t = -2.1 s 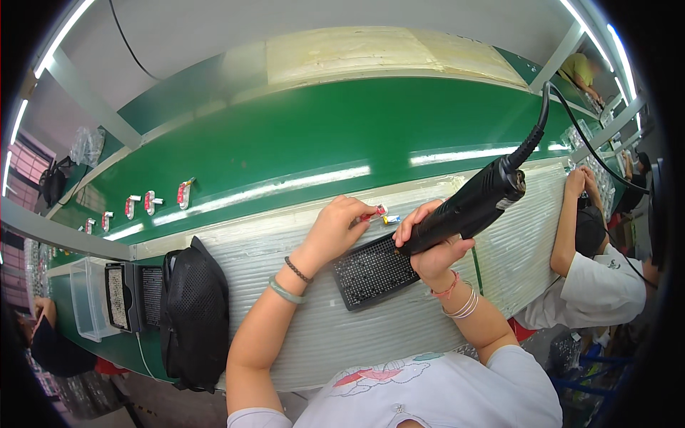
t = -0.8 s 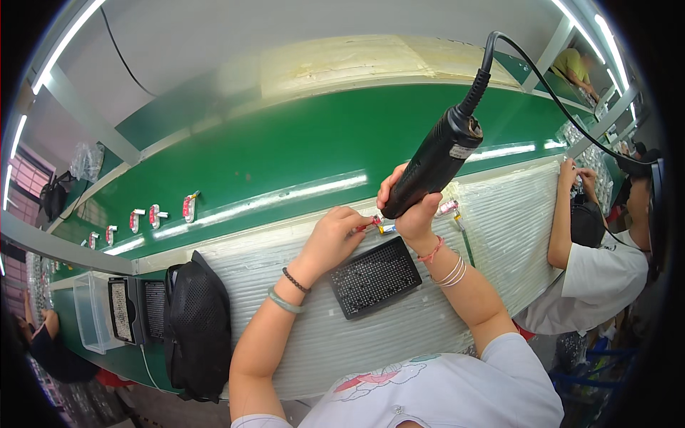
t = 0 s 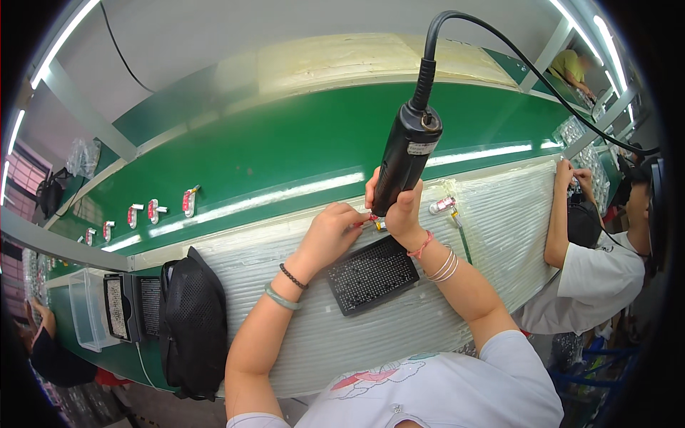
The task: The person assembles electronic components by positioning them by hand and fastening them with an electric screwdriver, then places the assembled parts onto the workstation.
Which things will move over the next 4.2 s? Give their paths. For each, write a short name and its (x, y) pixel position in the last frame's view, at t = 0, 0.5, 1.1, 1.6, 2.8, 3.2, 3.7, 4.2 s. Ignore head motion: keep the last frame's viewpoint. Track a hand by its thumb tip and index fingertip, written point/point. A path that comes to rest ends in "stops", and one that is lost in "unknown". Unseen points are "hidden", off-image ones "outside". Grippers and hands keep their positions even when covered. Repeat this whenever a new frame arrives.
black electric screwdriver: (405, 159) (444, 211) (431, 214) (424, 216) (413, 153) (391, 155) (367, 156) (496, 202)
red and white electronic component: (367, 219) (367, 218) (367, 218) (367, 219) (356, 221) (355, 221) (353, 223) (371, 212)
left hand: (358, 230)/(366, 220) (359, 228)/(369, 216) (359, 229)/(368, 218) (358, 230)/(365, 219) (353, 227)/(348, 215) (356, 229)/(350, 220) (355, 230)/(348, 223) (364, 222)/(355, 217)
right hand: (414, 199)/(375, 185) (463, 260)/(389, 226) (444, 260)/(386, 227) (424, 263)/(378, 230) (423, 201)/(365, 175) (397, 198)/(355, 180) (373, 191)/(345, 191) (513, 241)/(452, 208)

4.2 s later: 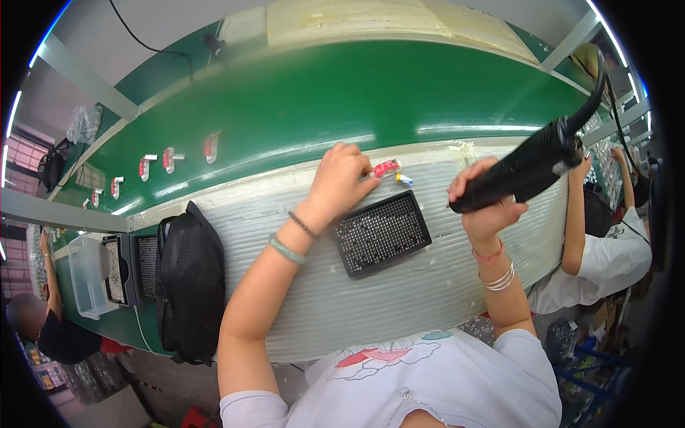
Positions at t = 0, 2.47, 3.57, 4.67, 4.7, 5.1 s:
black electric screwdriver: (518, 171) (472, 200) (481, 213) (468, 181) (465, 182) (456, 182)
red and white electronic component: (384, 169) (480, 193) stops
red and white electronic component: (211, 147) (211, 147) (211, 147) (376, 180) stops
left hand: (376, 181)/(366, 176) outside (187, 124)/(186, 119) (364, 191)/(367, 181) stops
right hand: (534, 215)/(471, 173) (481, 241)/(445, 216) (484, 254)/(445, 227) (478, 238)/(414, 188) (473, 237)/(411, 189) (459, 233)/(405, 190)

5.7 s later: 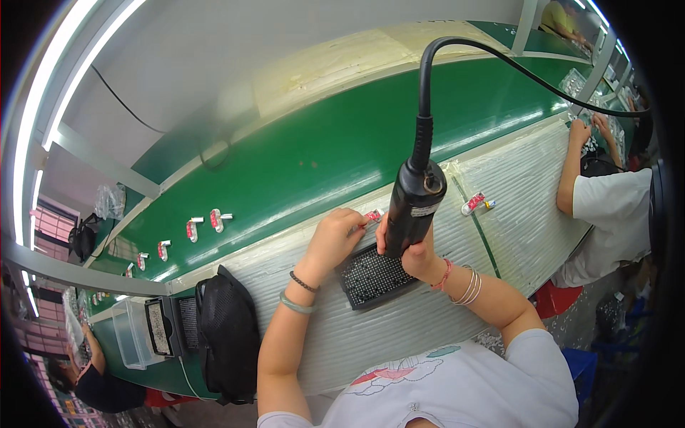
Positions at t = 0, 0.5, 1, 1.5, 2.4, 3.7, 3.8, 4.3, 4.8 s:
black electric screwdriver: (411, 208) (397, 151) (387, 154) (367, 156) (402, 201) (363, 152) (358, 152) (348, 159) (341, 162)
red and white electronic component: (371, 217) (374, 216) (373, 217) (370, 218) hidden (363, 220) (360, 222) (358, 223) hidden
right hand: (421, 248)/(382, 237) (405, 187)/(375, 177) (395, 186)/(371, 180) (378, 189)/(363, 187) (418, 242)/(374, 237) (377, 192)/(348, 185) (371, 187)/(346, 186) (362, 192)/(339, 190) (355, 192)/(338, 196)

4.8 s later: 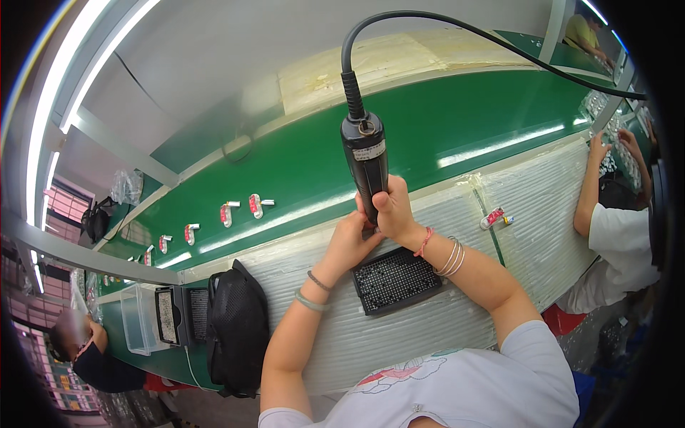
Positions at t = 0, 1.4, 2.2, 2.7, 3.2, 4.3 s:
black electric screwdriver: (367, 167) (422, 157) (412, 208) (402, 213) (414, 154) (436, 134)
red and white electronic component: (256, 205) (269, 200) (376, 222) (375, 224) (382, 223) (383, 221)
left hand: (381, 235)/(374, 222) (271, 200)/(266, 196) (371, 231)/(376, 217) (370, 229)/(376, 216) (375, 236)/(384, 223) (383, 219)/(382, 213)
right hand: (381, 199)/(361, 200) (450, 203)/(380, 200) (424, 247)/(384, 238) (403, 247)/(381, 242) (427, 190)/(387, 184) (449, 172)/(398, 167)

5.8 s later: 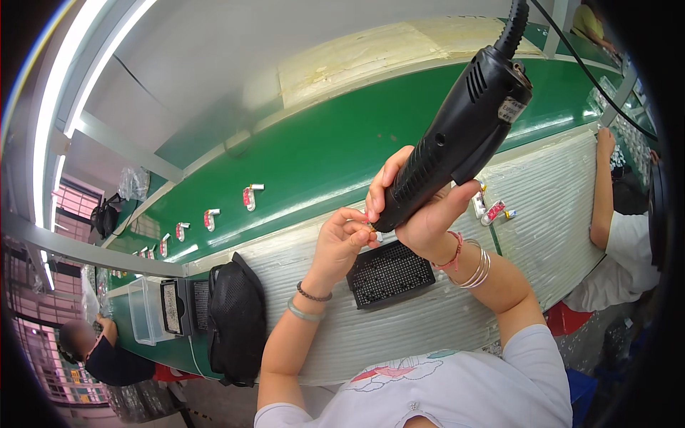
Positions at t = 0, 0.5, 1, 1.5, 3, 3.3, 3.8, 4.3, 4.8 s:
black electric screwdriver: (455, 139) (449, 137) (391, 137) (390, 140) (397, 207) (395, 206) (405, 193) (366, 152) (360, 155)
red and white electronic component: (378, 238) (376, 225) (374, 213) (376, 213) (371, 212) (370, 211) (368, 216) (367, 221) (364, 222)
right hand: (497, 192)/(387, 182) (488, 190)/(385, 180) (402, 169)/(372, 171) (398, 171)/(373, 171) (407, 255)/(367, 231) (404, 253)/(366, 231) (415, 244)/(368, 219) (373, 189)/(350, 185) (364, 187)/(351, 191)

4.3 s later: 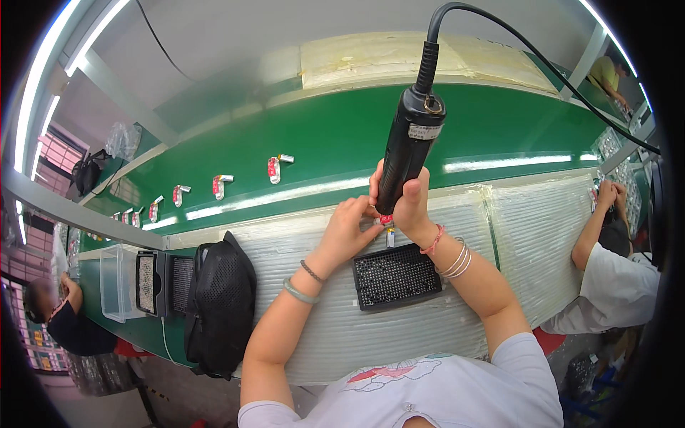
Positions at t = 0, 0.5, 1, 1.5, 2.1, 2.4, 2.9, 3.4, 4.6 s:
black electric screwdriver: (409, 150) (400, 151) (385, 153) (491, 223) (496, 210) (446, 207) (429, 208) (420, 216) (437, 146)
red and white electronic component: (385, 219) (384, 220) (386, 222) (453, 210) (470, 212) (476, 213) stops
red and white electronic component: (274, 169) (274, 169) (274, 169) (274, 169) (369, 192) (384, 212) stops
left hand: (379, 228)/(375, 204) (379, 228)/(374, 206) (380, 225)/(375, 205) (420, 208)/(420, 196) (354, 199)/(352, 188) (375, 220)/(381, 209) stops
right hand: (417, 188)/(378, 180) (405, 184)/(376, 185) (398, 187)/(374, 181) (496, 259)/(468, 220) (515, 266)/(442, 224) (466, 254)/(398, 228) (443, 251)/(387, 228) (426, 260)/(380, 235) (451, 183)/(401, 170)

